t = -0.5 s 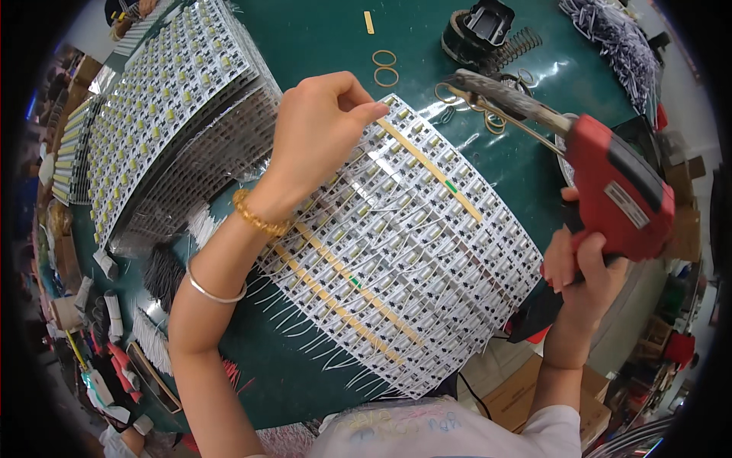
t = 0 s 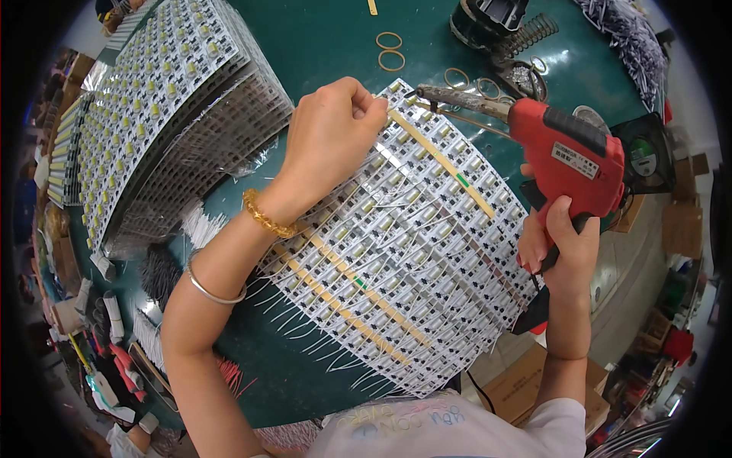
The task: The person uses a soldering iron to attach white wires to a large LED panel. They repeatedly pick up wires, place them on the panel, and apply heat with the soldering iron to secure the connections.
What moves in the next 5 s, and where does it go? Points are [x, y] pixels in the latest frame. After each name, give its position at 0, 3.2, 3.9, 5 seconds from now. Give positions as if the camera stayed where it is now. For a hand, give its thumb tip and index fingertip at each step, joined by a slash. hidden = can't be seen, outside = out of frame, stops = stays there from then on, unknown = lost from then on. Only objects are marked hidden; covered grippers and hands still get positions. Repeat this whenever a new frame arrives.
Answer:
red soldering gun: [560, 155] [546, 156] [579, 162] [549, 166]
right hand: [553, 190]/[533, 190] [531, 200]/[523, 198] [576, 196]/[543, 178] [535, 210]/[531, 205]

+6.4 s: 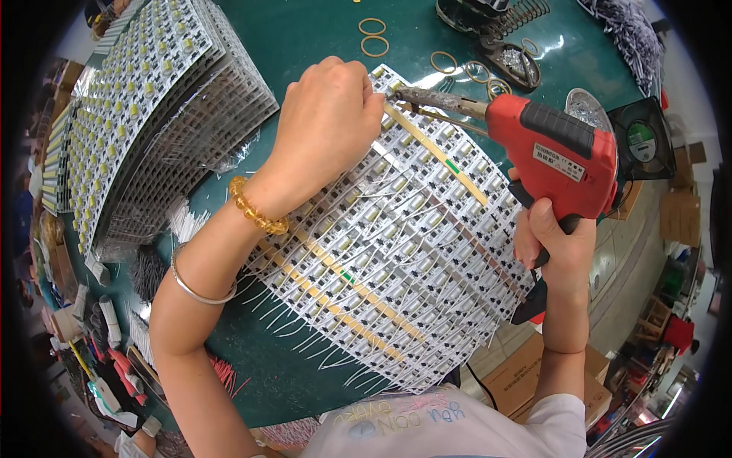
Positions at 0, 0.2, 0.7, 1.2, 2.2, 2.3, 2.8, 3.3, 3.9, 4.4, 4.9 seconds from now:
red soldering gun: [546, 152] [557, 152] [579, 160] [626, 214] [646, 216] [657, 234] [632, 177] [585, 173] [570, 171] [571, 172] [594, 177]
short white wire: hidden hidden hidden [185, 208] [259, 171] [275, 153] [366, 90] [396, 105] [397, 107] [398, 107] [374, 95]
left hand: [379, 96]/[354, 100] [378, 95]/[353, 99] [381, 94]/[354, 98] [182, 216]/[175, 216] [232, 178]/[232, 181] [263, 172]/[263, 176] [361, 93]/[345, 105] [382, 109]/[366, 116] [382, 109]/[365, 118] [382, 109]/[364, 119] [373, 89]/[362, 97]
right hand: [532, 197]/[527, 193] [540, 197]/[532, 196] [567, 197]/[544, 182] [621, 254]/[592, 214] [629, 241]/[630, 223] [634, 242]/[636, 223] [619, 224]/[607, 182] [581, 209]/[549, 185] [555, 220]/[546, 194] [557, 216]/[542, 192] [589, 213]/[558, 182]

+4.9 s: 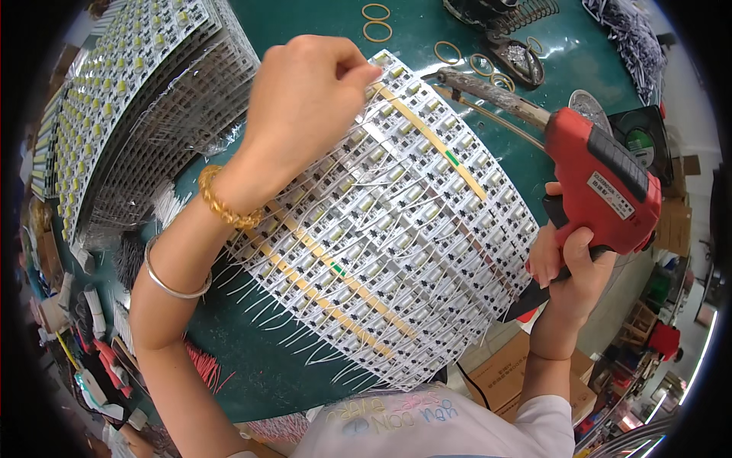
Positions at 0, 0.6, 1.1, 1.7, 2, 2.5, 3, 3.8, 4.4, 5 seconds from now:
red soldering gun: [597, 179] [577, 178] [572, 174] [574, 179] [570, 177] [568, 176] [564, 182] [628, 226] [583, 192] [572, 192]
short white wire: hidden [401, 102] [400, 103] [400, 103] [401, 103] hidden hidden [379, 112] hidden hidden
left hand: [375, 74]/[362, 82] [390, 106]/[370, 121] stops
right hand: [592, 214]/[559, 181] [556, 222]/[552, 192] [568, 210]/[541, 200] [550, 225]/[548, 196] [547, 222]/[546, 199] [546, 220]/[543, 201] [543, 227]/[538, 198] [619, 267]/[590, 216] [580, 229]/[549, 201] [567, 229]/[542, 217]

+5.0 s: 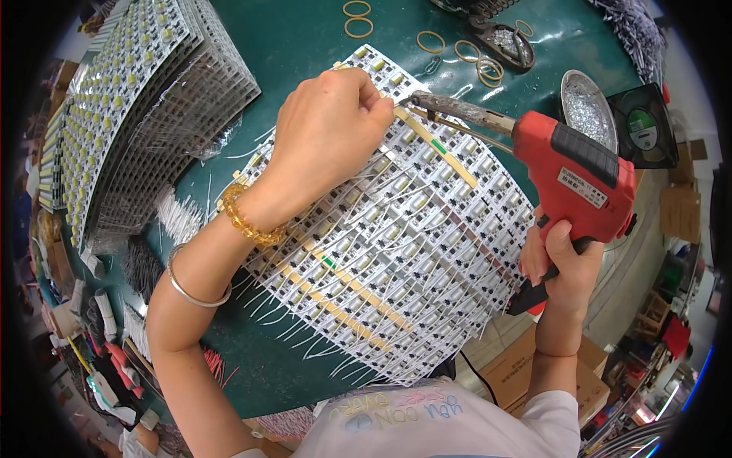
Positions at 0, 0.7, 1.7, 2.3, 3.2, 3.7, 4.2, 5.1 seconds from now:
red soldering gun: [568, 174] [580, 179] [661, 216] [620, 162] [586, 201] [579, 201] [584, 208] [566, 200]
left hand: [384, 104]/[365, 117] [385, 105]/[363, 115] [382, 99]/[360, 107] [388, 106]/[366, 112] [402, 119]/[382, 125] [401, 121]/[380, 126] stops
right hand: [563, 213]/[540, 203] [559, 225]/[551, 190] [649, 234]/[649, 214] [619, 208]/[576, 169] [583, 254]/[550, 206] [568, 248]/[546, 217] [546, 258]/[548, 211] [526, 249]/[540, 200]

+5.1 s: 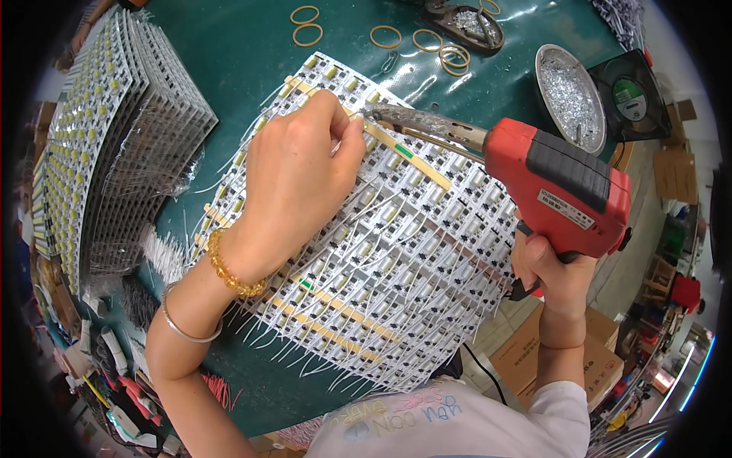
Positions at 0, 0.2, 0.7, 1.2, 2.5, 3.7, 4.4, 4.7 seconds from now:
red soldering gun: [551, 189] [561, 189] [605, 214] [581, 200] [581, 201] [574, 210] [582, 218] [570, 211]
short white wire: [357, 116] [355, 115] [347, 129] hidden hidden hidden hidden hidden
short white wire: hidden hidden hidden [369, 127] [372, 130] [382, 130] stops
left hand: [357, 125]/[333, 137] [354, 126]/[334, 138] [326, 128]/[310, 138] [357, 134]/[339, 136] [354, 135]/[333, 145] [372, 134]/[354, 137] [375, 135]/[356, 138] unknown
right hand: [511, 247]/[523, 191] [519, 249]/[532, 192] [590, 266]/[565, 206] [574, 258]/[545, 202] [570, 258]/[539, 210] [568, 261]/[538, 222] [567, 267]/[543, 218] [561, 260]/[535, 221]

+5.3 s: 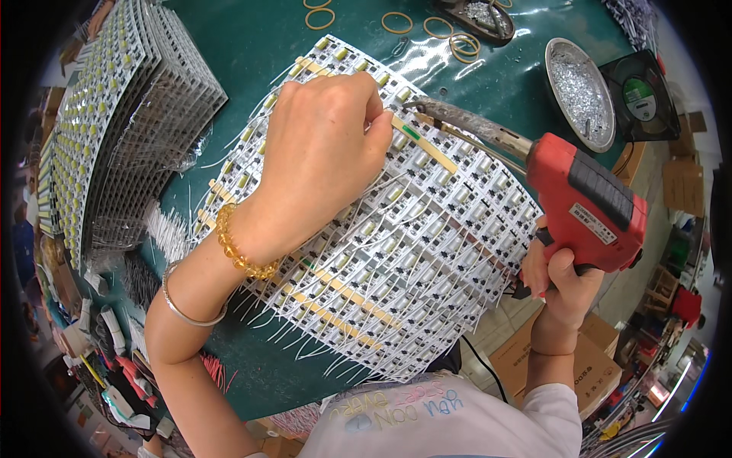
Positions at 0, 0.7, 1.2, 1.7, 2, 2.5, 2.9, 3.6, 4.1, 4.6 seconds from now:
red soldering gun: [580, 203] [645, 192] [638, 242] [635, 256] [630, 263] [619, 267] [591, 226] [574, 226] [577, 227] [584, 230]
short white wire: hidden hidden [152, 230] [155, 212] [156, 203] [385, 132] [395, 121] [383, 133] stops
left hand: [382, 115]/[363, 118] [336, 135]/[320, 135] [155, 232]/[149, 225] [158, 224]/[154, 225] [150, 215]/[147, 214] [371, 138]/[359, 138] [391, 128]/[376, 132] [387, 132]/[373, 137] [389, 132]/[372, 135] [387, 133]/[368, 134]
right hand: [567, 246]/[546, 215] [625, 218]/[629, 200] [615, 254]/[617, 222] [608, 271]/[612, 233] [606, 281]/[604, 242] [595, 318]/[592, 241] [578, 276]/[558, 219] [562, 273]/[542, 233] [563, 273]/[544, 231] [567, 281]/[547, 224]

